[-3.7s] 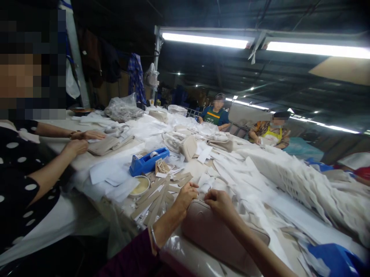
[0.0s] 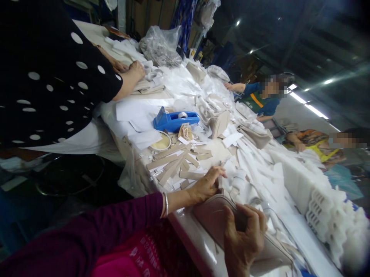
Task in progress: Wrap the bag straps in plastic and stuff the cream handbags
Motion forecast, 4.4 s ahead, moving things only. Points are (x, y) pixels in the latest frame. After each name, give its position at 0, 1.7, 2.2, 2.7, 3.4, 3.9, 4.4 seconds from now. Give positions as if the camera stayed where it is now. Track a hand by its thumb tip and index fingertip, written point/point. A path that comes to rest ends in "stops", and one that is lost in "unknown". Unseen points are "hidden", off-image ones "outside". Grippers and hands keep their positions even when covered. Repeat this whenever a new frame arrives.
cream handbag with wrapped straps: (223, 225) (246, 229) (249, 233) (249, 238) (247, 236) (245, 220) (233, 221)
left hand: (220, 192)/(227, 181) (241, 181)/(238, 181) unknown
right hand: (227, 208)/(237, 208) (291, 274)/(282, 258) (289, 260)/(279, 245) (289, 248)/(276, 232) (290, 247)/(277, 230) unknown

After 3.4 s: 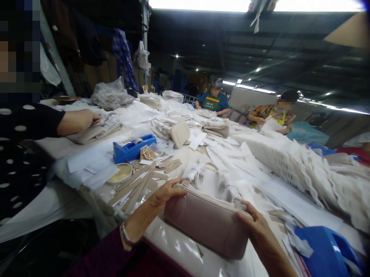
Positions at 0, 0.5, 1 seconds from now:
cream handbag with wrapped straps: (206, 221) (201, 207) (204, 215)

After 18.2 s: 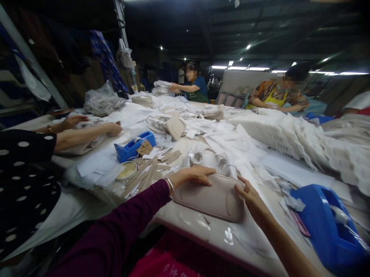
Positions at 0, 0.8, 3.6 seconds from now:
cream handbag with wrapped straps: (209, 197) (202, 203) (204, 201)
left hand: (211, 186)/(215, 177) (212, 186)/(205, 182) (209, 159)/(209, 159)
right hand: (238, 183)/(237, 176) (224, 186)/(233, 181) unknown

